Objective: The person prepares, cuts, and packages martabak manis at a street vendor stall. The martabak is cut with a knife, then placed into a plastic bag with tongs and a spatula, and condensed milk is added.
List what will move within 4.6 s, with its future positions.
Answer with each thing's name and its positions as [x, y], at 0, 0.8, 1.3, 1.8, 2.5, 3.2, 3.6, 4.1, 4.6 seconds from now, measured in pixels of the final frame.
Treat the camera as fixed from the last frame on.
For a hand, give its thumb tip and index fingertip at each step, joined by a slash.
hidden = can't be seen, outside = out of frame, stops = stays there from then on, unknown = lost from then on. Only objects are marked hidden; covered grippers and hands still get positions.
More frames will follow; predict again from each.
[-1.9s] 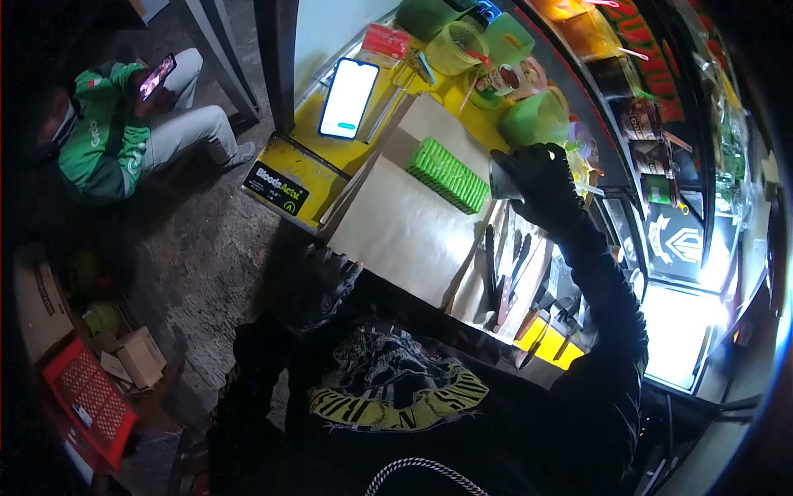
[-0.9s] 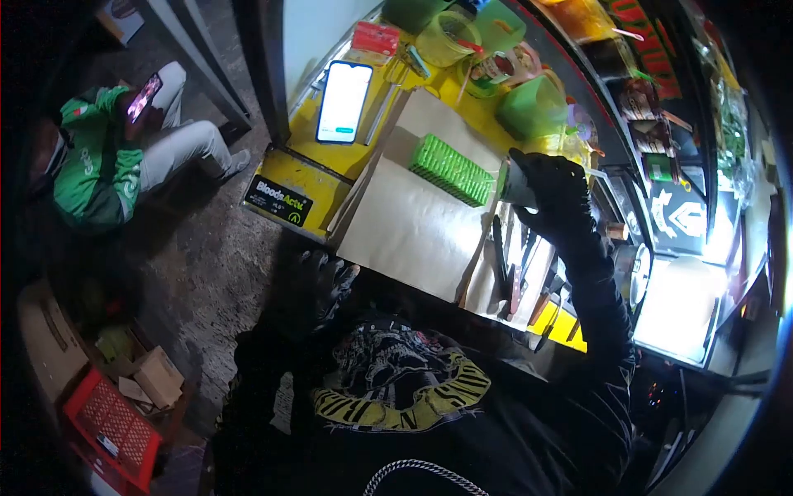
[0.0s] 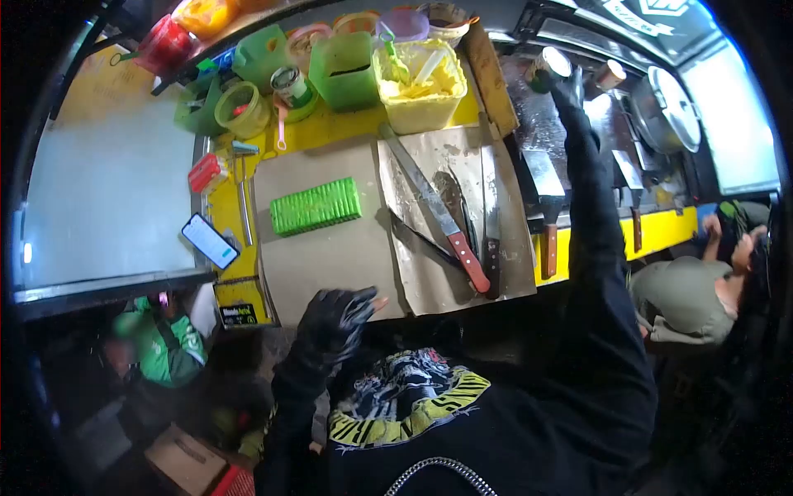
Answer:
green and white condensed milk can: [549, 68] [533, 69] stops
long knife with dark wooden handle: [491, 217] [485, 213] [558, 284] [610, 301] [566, 257] [480, 241] [411, 247] [412, 308] [375, 276]
two-pronged metal fork: [243, 205] [243, 205] [243, 205] [243, 205] [243, 205] [256, 223] [160, 209] [211, 238] [301, 171]
left hand: [361, 314]/[380, 298] [469, 285]/[481, 271] [490, 290]/[517, 289] [557, 298]/[561, 284] [439, 316]/[453, 305] [252, 188]/[248, 176] [162, 200]/[181, 189] [167, 131]/[189, 122] [300, 101]/[280, 82]
right hand: [541, 73]/[558, 66] [487, 281]/[500, 260] [546, 367]/[552, 358] [552, 378]/[557, 370] [507, 342]/[505, 325] [444, 336]/[450, 314] [411, 341]/[419, 326] [406, 395]/[411, 382] [384, 361]/[389, 348]

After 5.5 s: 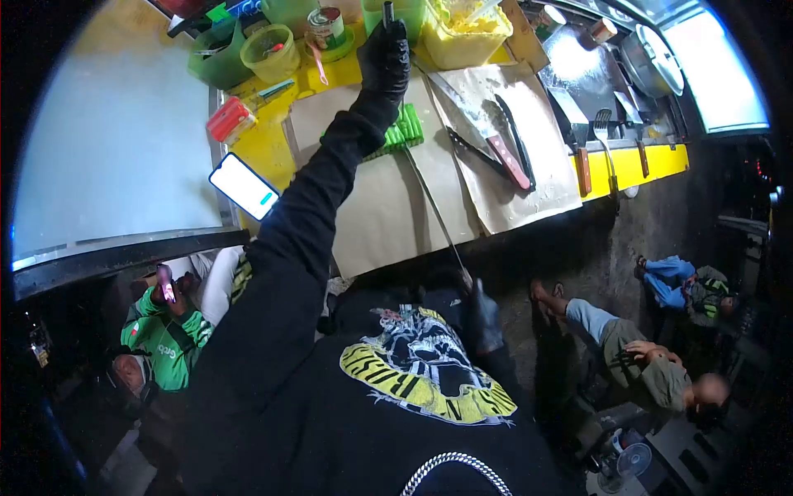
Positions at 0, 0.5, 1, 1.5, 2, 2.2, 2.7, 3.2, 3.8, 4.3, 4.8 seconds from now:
long knife with dark wooden handle: [436, 213] [442, 220] [409, 194] [429, 229] [409, 219] [396, 208] [381, 194] [425, 241] [377, 213] [407, 234] [499, 221]
two-pronged metal fork: [392, 43] [377, 48] [387, 57] [385, 47] [352, 49] [349, 53] [350, 60] [347, 81] [328, 71] [315, 76] [275, 56]
left hand: [382, 24]/[396, 20] [393, 35]/[393, 32] [392, 52]/[396, 63] [395, 44]/[399, 49] [356, 49]/[361, 58] [354, 50]/[361, 73] [347, 56]/[355, 68] [314, 36]/[338, 30] [321, 72]/[329, 88] [306, 65]/[321, 82] [282, 31]/[299, 57]
right hand: [464, 298]/[470, 275] [473, 316]/[481, 294] [434, 249]/[432, 249] [450, 312]/[467, 284] [446, 317]/[456, 295] [423, 289]/[430, 274] [404, 269]/[409, 239] [453, 346]/[468, 314] [402, 278]/[400, 265] [454, 316]/[461, 293] [535, 291]/[537, 275]

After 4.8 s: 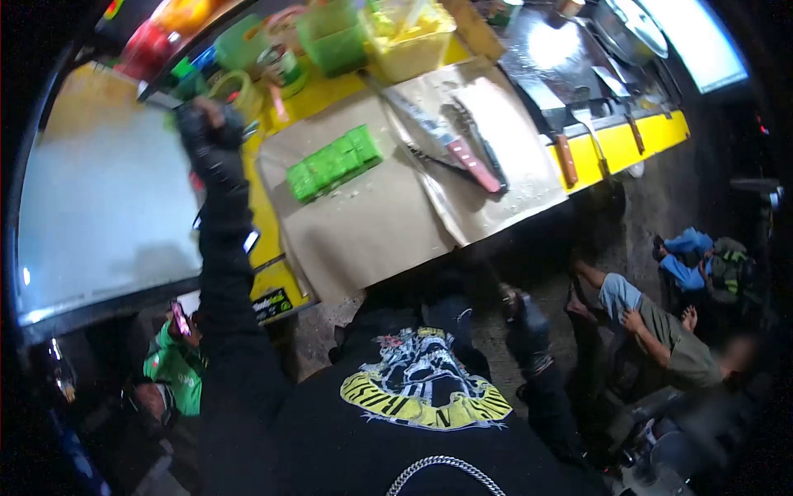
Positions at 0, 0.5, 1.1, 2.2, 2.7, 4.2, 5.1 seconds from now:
long knife with dark wooden handle: [456, 236] [514, 125] [497, 138] stops
two-pronged metal fork: [211, 118] [509, 121] [496, 145] stops
brown wrapping paper: [356, 202] [356, 202] [351, 199] [330, 211] [327, 161] [311, 154] [341, 166]
left hand: [190, 110]/[212, 125] [534, 178]/[543, 169] [336, 291]/[331, 252] [291, 302]/[285, 292] [341, 225]/[323, 191] [250, 185]/[241, 193] [270, 178]/[267, 181]
right hand: [510, 304]/[510, 286] [544, 189]/[549, 160] [425, 239]/[405, 223] [399, 239]/[368, 228] [355, 98]/[358, 97] [325, 155]/[305, 131] [272, 166]/[274, 164]

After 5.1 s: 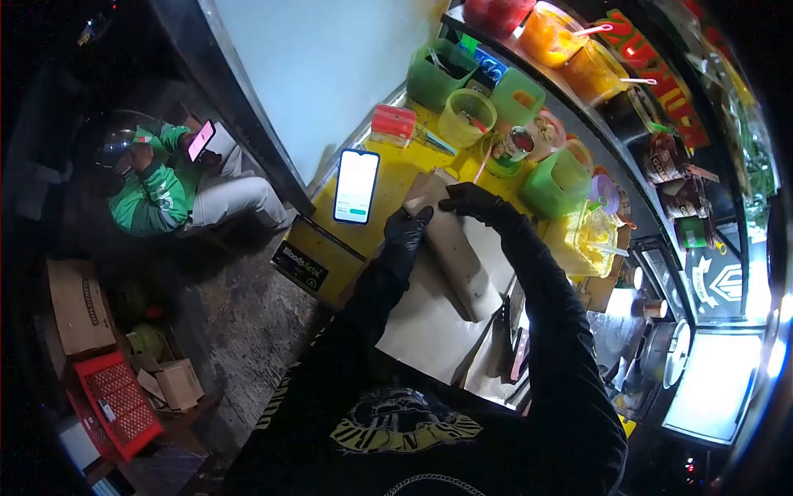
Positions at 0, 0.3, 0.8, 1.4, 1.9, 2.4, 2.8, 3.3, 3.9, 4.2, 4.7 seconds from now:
brown wrapping paper: [454, 250] [458, 250] [461, 254] [460, 254] [457, 260] [448, 267] [461, 270] [484, 264] [460, 265] [440, 271] [452, 263]
small teal stapler: [439, 143] [439, 143] [435, 142] [477, 204] [423, 202] [407, 207] [408, 195] [408, 195] [408, 195] [408, 195] [518, 210]
left hand: [431, 210]/[420, 203] [423, 213]/[421, 206] [422, 224]/[427, 217] [427, 220]/[422, 227] [427, 223]/[424, 227] [421, 235]/[417, 224] [439, 247]/[439, 233] [511, 256]/[512, 237] [467, 244]/[473, 242] [446, 271]/[443, 244] [457, 246]/[461, 232]
right hand: [440, 205]/[437, 201] [441, 200]/[438, 196] [445, 152]/[444, 146] [480, 185]/[469, 185] [408, 192]/[411, 201] [397, 205]/[411, 206] [489, 268]/[492, 269] [516, 278]/[522, 269] [501, 276]/[501, 258] [450, 201]/[450, 203] [502, 210]/[502, 197]

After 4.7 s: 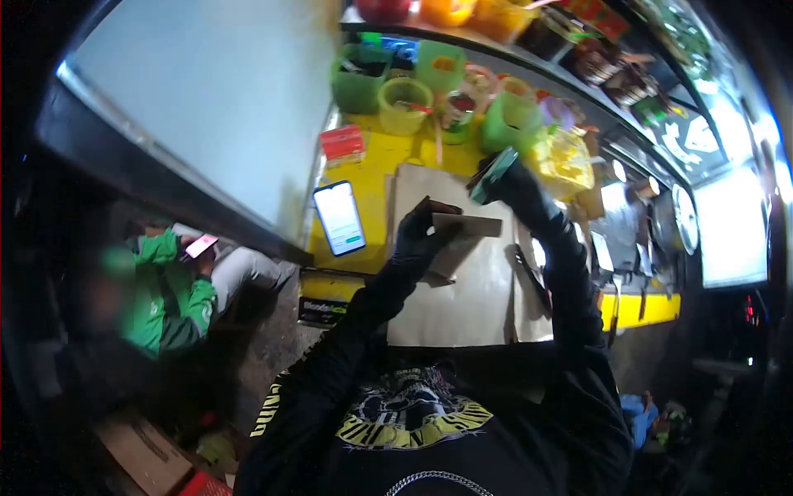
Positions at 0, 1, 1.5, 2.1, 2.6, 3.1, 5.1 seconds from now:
brown wrapping paper: [458, 244] [441, 220] [442, 222] [451, 236] [468, 244] [461, 241] [454, 241]
small teal stapler: [493, 174] [491, 242] [491, 246] [542, 234] [520, 200] [529, 208] [494, 239]
left hand: [456, 228]/[453, 215] [448, 179]/[437, 173] [428, 147]/[437, 158] [477, 196]/[479, 189] [492, 205]/[495, 187] [480, 200]/[481, 183] unknown
right hand: [480, 180]/[474, 168] [477, 244]/[485, 246] [490, 260]/[503, 257] [540, 239]/[529, 233] [512, 205]/[508, 202] [519, 210]/[513, 212] [554, 354]/[555, 354]

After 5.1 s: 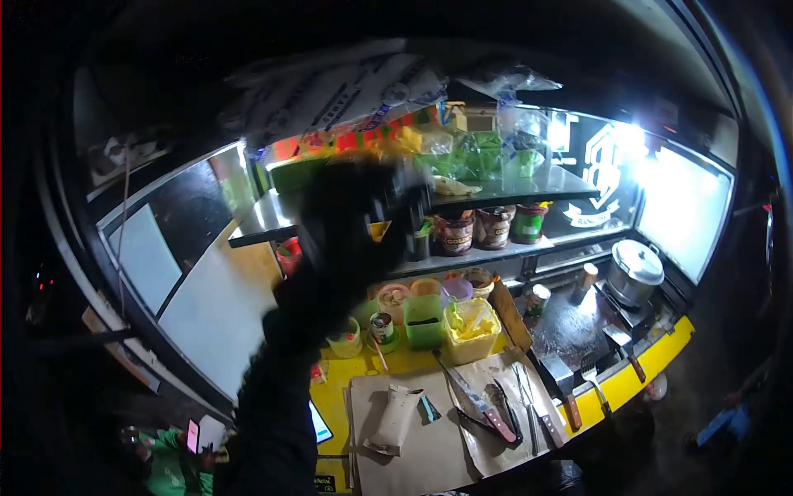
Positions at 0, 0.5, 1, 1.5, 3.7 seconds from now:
clear plastic bag: hidden hidden hidden [474, 83] [511, 451]
left hand: [414, 188]/[403, 176] [486, 107]/[488, 89] [490, 74]/[487, 61] [431, 74]/[421, 63] [471, 449]/[490, 427]
right hand: [543, 470]/[547, 469] [579, 410]/[585, 402] [550, 99]/[553, 62] [494, 66]/[492, 52] [481, 48]/[461, 9]

